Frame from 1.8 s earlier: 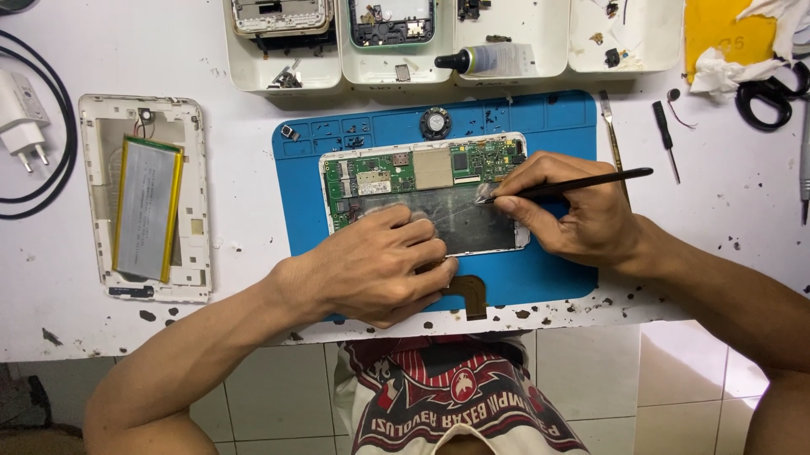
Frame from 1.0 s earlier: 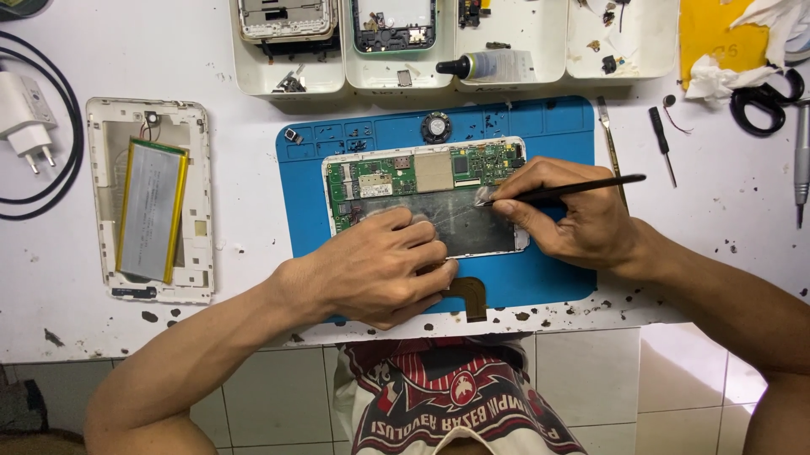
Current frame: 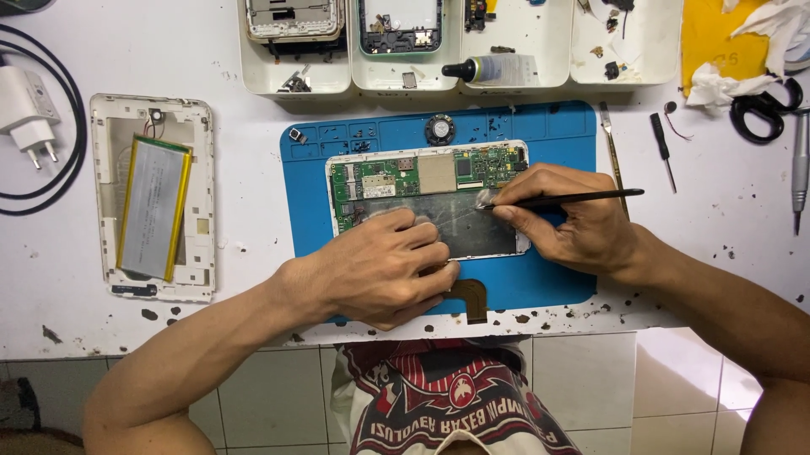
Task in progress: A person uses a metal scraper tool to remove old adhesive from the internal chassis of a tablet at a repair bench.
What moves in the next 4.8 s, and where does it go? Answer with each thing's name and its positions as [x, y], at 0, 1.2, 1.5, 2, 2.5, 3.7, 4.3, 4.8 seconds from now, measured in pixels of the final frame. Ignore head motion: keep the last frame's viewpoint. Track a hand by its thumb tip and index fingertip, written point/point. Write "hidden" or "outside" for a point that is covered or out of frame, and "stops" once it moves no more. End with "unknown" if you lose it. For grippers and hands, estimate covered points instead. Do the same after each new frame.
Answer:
opened tablet with circuit board: [429, 203] [429, 203] [429, 203] [429, 203] [431, 204] [433, 204] [432, 254] [440, 270]
black tweezers: [563, 198] [655, 144] [638, 158] [590, 173] [572, 185] [576, 199] stops
left hand: [445, 296]/[443, 277] [393, 311]/[391, 297] [441, 308]/[438, 233] [440, 307]/[439, 247] [441, 286]/[428, 270] [428, 252]/[406, 180] [409, 284]/[390, 241] [426, 312]/[405, 275]
right hand: [497, 200]/[495, 202] [584, 177]/[574, 163] [576, 190]/[563, 178] [561, 213]/[550, 175] [570, 229]/[570, 170] [600, 280]/[609, 245] [519, 310]/[514, 287] [479, 331]/[503, 243]

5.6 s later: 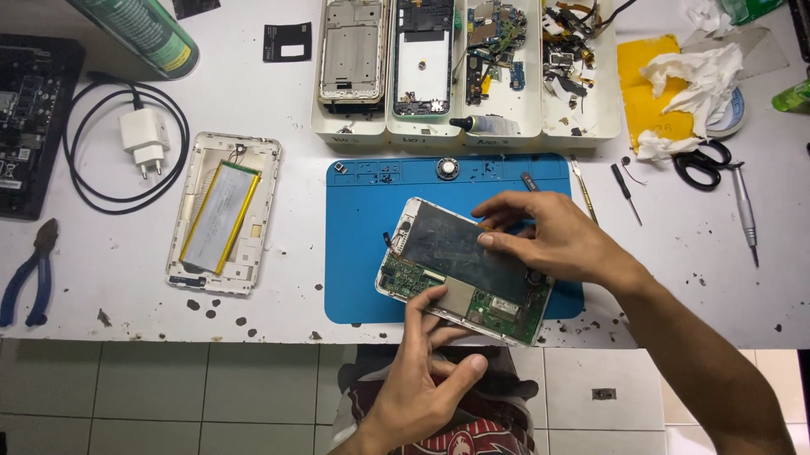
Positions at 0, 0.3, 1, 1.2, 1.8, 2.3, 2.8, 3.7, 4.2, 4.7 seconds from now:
opened tablet with circuit board: [468, 272] [461, 263] [454, 247] [456, 245] [455, 253] stops
gold metal scraper: [587, 200] [587, 200] [587, 200] [587, 200] [587, 200] [587, 200] [587, 200] [587, 200] [595, 200] [492, 219]
left hand: [481, 351]/[447, 288] [469, 339]/[438, 275] [467, 329]/[432, 260] [403, 325]/[401, 302] [408, 299]/[420, 188] [404, 303]/[418, 205] [408, 301]/[409, 216] [411, 228]/[419, 202] [414, 211]/[413, 197] [465, 207]/[473, 203]
right hand: [481, 242]/[471, 220] [467, 223]/[457, 197] [473, 212]/[463, 181] [586, 221]/[588, 173] [535, 211]/[530, 196] [474, 195]/[453, 167] [566, 186]/[568, 159] [589, 241]/[609, 237] [614, 253]/[614, 249] [531, 284]/[531, 268]

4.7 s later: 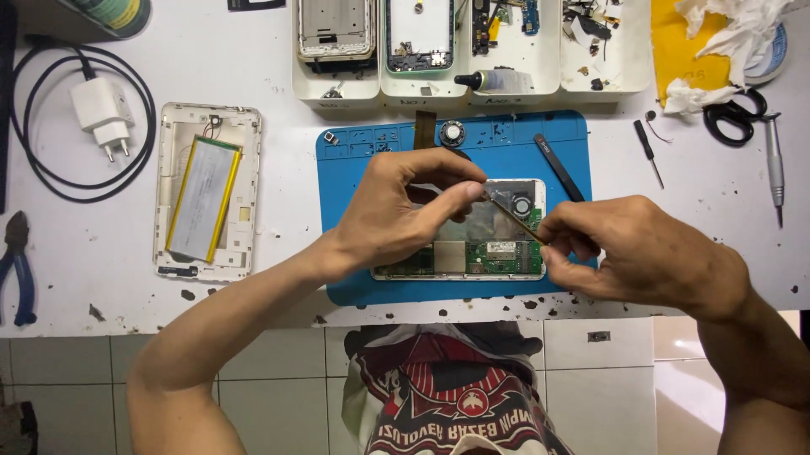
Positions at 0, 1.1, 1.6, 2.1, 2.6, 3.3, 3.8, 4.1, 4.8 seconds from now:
gold metal scraper: [526, 229] [525, 153] stops
left hand: [480, 189]/[488, 183] [423, 263]/[429, 186] [421, 277]/[447, 195] [422, 278]/[448, 195] [423, 280]/[444, 197] [422, 279]/[444, 194] [422, 279]/[444, 194] [422, 280]/[444, 191] [423, 280]/[444, 186]
right hand: [547, 263]/[547, 245] [510, 206]/[500, 192] [501, 208]/[501, 191] stops

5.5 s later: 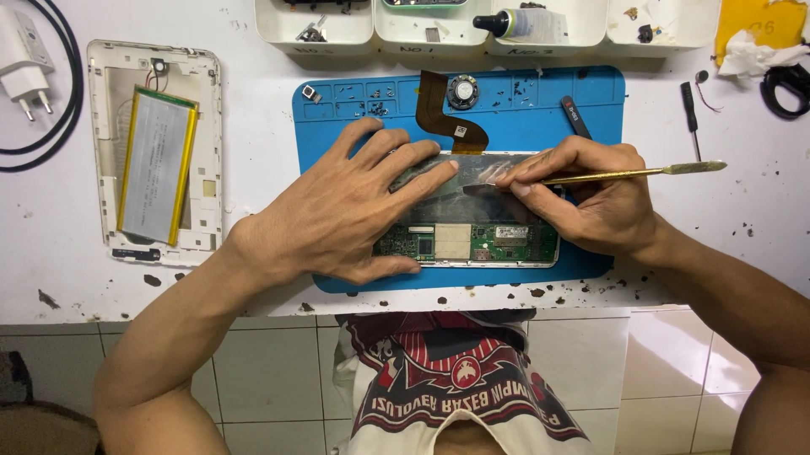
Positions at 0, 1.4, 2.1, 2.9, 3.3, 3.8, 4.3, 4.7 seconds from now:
left hand: [425, 275]/[453, 166] [424, 275]/[453, 166] [423, 275]/[453, 166] [424, 274]/[451, 142] stops

